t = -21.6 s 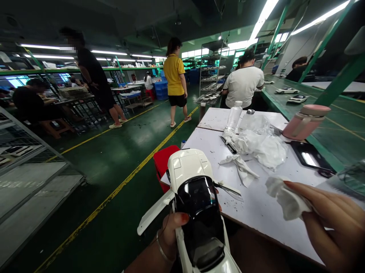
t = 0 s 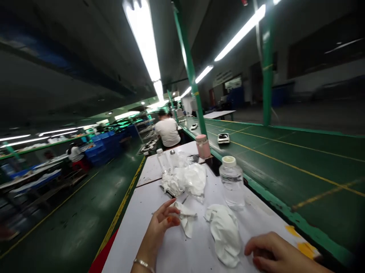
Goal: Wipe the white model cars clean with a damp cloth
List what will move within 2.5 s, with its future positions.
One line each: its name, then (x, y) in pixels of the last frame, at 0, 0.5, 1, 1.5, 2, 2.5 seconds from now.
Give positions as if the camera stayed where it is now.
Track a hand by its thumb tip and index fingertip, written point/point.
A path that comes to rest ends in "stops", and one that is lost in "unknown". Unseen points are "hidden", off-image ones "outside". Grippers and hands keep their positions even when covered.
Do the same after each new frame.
left hand: (172, 215)/(175, 199) (166, 208)/(169, 199) (166, 211)/(170, 199) (168, 212)/(173, 199) stops

